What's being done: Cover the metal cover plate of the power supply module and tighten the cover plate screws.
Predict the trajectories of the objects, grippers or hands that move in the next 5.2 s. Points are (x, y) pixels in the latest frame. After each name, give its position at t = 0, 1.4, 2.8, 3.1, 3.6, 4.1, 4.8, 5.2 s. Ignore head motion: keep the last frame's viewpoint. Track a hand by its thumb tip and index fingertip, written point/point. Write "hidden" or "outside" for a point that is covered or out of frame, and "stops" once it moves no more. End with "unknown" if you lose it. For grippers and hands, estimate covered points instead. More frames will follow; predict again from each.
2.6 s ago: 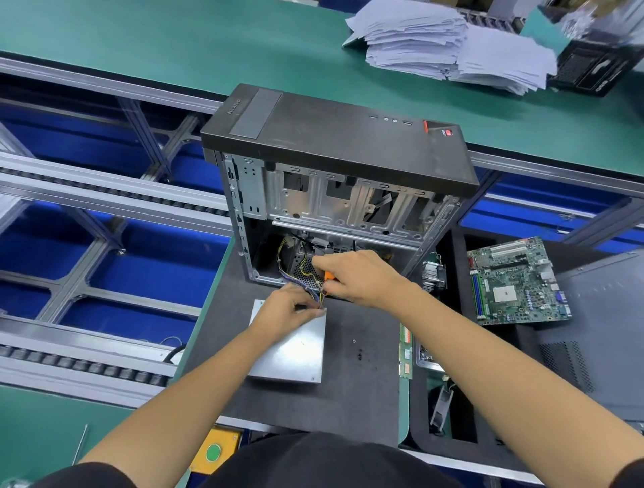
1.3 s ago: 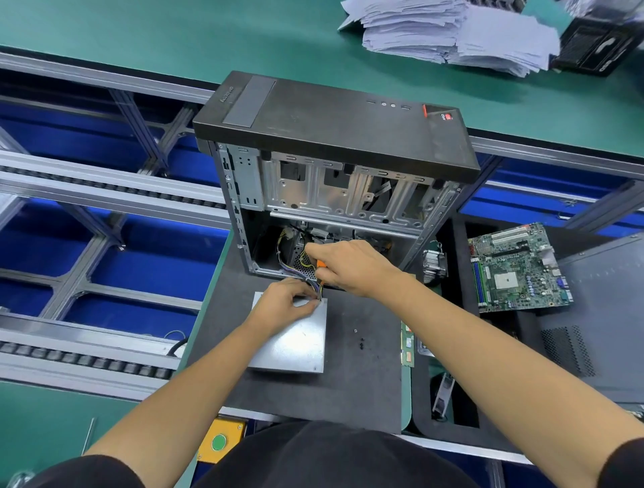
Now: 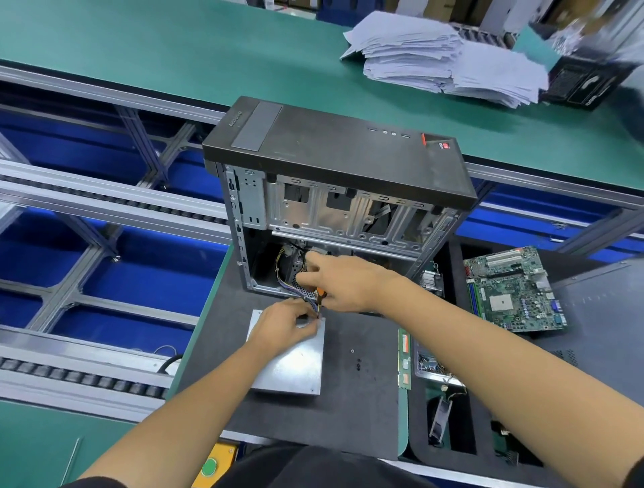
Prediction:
right hand: (325, 291)/(314, 287) (318, 298)/(304, 292) (314, 301)/(305, 297) (313, 297)/(305, 290) (312, 295)/(307, 287) (319, 293)/(308, 283) (309, 297)/(309, 287) (307, 296)/(302, 290)

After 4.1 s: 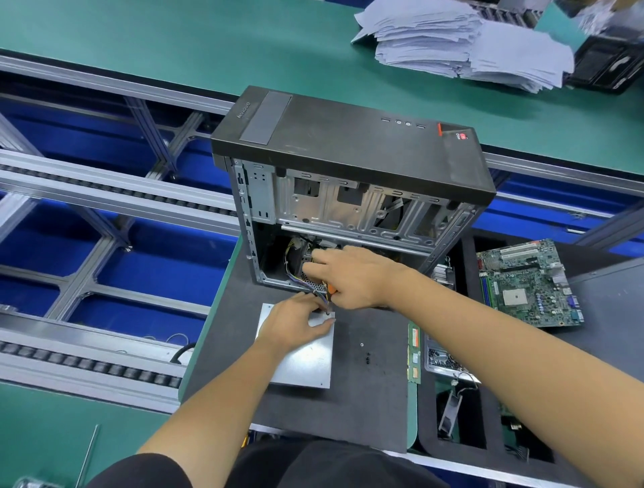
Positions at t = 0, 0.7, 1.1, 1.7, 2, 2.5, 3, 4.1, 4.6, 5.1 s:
orange-handled screwdriver: (330, 290) hidden hidden (325, 303) (326, 300) hidden hidden hidden (324, 301) hidden
left hand: (332, 319)/(327, 311) (331, 319)/(325, 310) (331, 318)/(322, 311) (331, 318)/(323, 311) (331, 319)/(324, 312) (331, 320)/(320, 314) (331, 319)/(321, 312) (330, 320)/(323, 313) (333, 324)/(324, 312) (341, 343)/(333, 305)
right hand: (329, 289)/(318, 279) (319, 292)/(319, 282) (317, 292)/(312, 285) (321, 289)/(317, 280) (324, 288)/(317, 281) (318, 293)/(312, 286) (314, 291)/(317, 285) (316, 290)/(314, 283) stops

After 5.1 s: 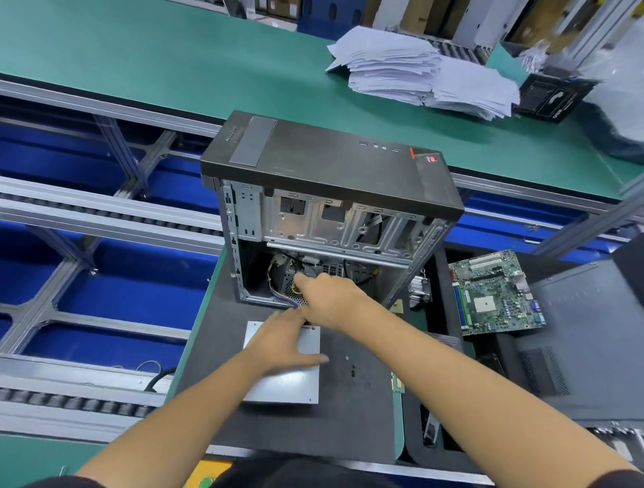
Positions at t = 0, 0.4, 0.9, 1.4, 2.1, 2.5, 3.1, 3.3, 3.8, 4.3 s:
orange-handled screwdriver: hidden hidden hidden (392, 311) (418, 335) (413, 326) (333, 297) (319, 290) (314, 282) (313, 282)
silver power supply with metal cover plate: (282, 363) (280, 362) (282, 362) (305, 345) stops
small screw: hidden hidden hidden hidden hidden (377, 335) (300, 314) (288, 307) stops
left hand: (329, 357)/(319, 320) (300, 406)/(310, 321) (301, 404)/(313, 325) (353, 365)/(355, 346) (348, 360)/(355, 362) (372, 346)/(373, 341) (303, 321)/(299, 317) (290, 316)/(284, 313) (285, 313)/(284, 309) (288, 311)/(286, 307)
right hand: (307, 304)/(307, 291) (312, 299)/(302, 294) (316, 302)/(318, 295) (388, 310)/(395, 309) (415, 335)/(423, 333) (412, 322)/(419, 321) (336, 295)/(340, 292) (323, 288)/(327, 286) (319, 281)/(322, 278) (314, 278)/(318, 277)

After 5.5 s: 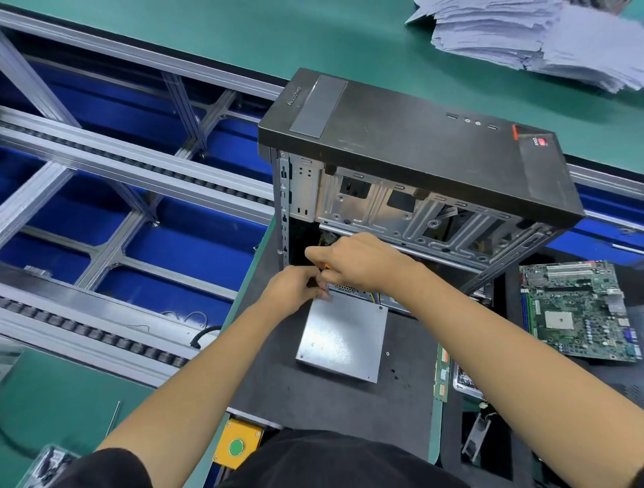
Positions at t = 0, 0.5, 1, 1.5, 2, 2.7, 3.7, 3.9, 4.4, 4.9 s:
right hand: (328, 268)/(328, 263) (325, 266)/(326, 261) (318, 260)/(322, 255) (316, 261)/(321, 255) (319, 262)/(323, 256) (318, 259)/(326, 250) (319, 270)/(314, 262) (325, 266)/(318, 259) (324, 269)/(319, 258) (315, 272)/(315, 263)

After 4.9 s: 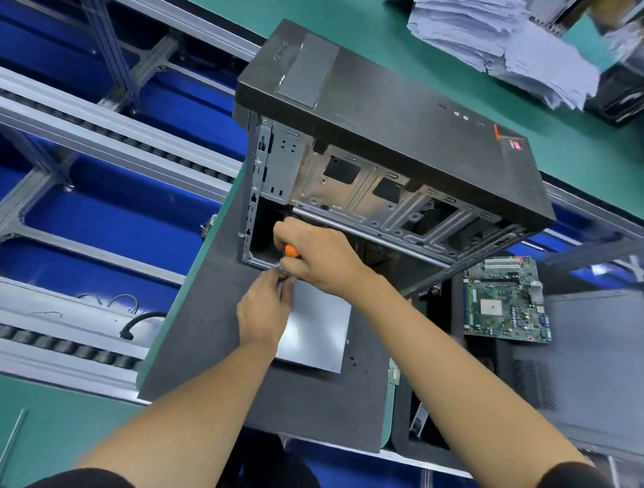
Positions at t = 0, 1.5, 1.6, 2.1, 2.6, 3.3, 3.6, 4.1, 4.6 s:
orange-handled screwdriver: (291, 252) hidden hidden hidden hidden hidden hidden hidden (283, 291)
left hand: (288, 281)/(284, 286) (300, 305)/(279, 287) (296, 306)/(279, 290) (293, 305)/(277, 303) (291, 303)/(275, 310) (289, 300)/(275, 307) (291, 302)/(278, 304) (289, 302)/(276, 308) (292, 302)/(275, 301)
right hand: (287, 260)/(288, 251) (286, 286)/(277, 282) (281, 284)/(271, 277) (277, 281)/(275, 272) (271, 288)/(270, 278) (283, 283)/(248, 285) (278, 280)/(260, 267) (282, 289)/(259, 273) (290, 282)/(267, 279)

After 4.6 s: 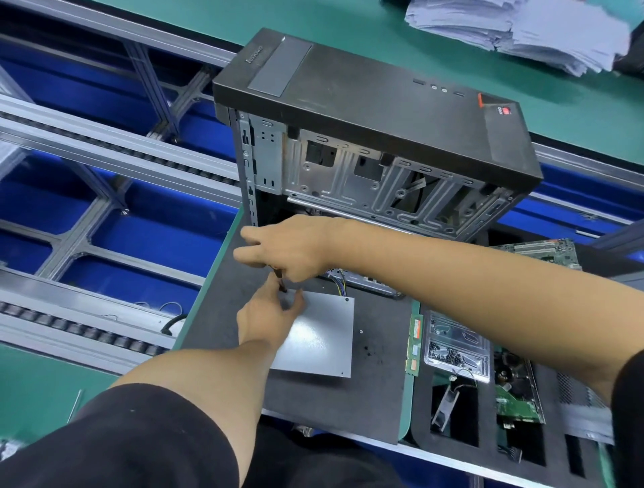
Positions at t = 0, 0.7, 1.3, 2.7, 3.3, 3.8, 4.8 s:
left hand: (298, 290)/(283, 290) (299, 291)/(284, 297) (297, 291)/(282, 301) (290, 273)/(285, 264) (278, 260)/(294, 267) (284, 261)/(294, 270) (274, 269)/(289, 282)
right hand: (286, 266)/(263, 262) (269, 265)/(267, 258) (262, 261)/(260, 252) (285, 290)/(280, 281) (287, 288)/(292, 298) (285, 290)/(286, 289) (305, 288)/(290, 288)

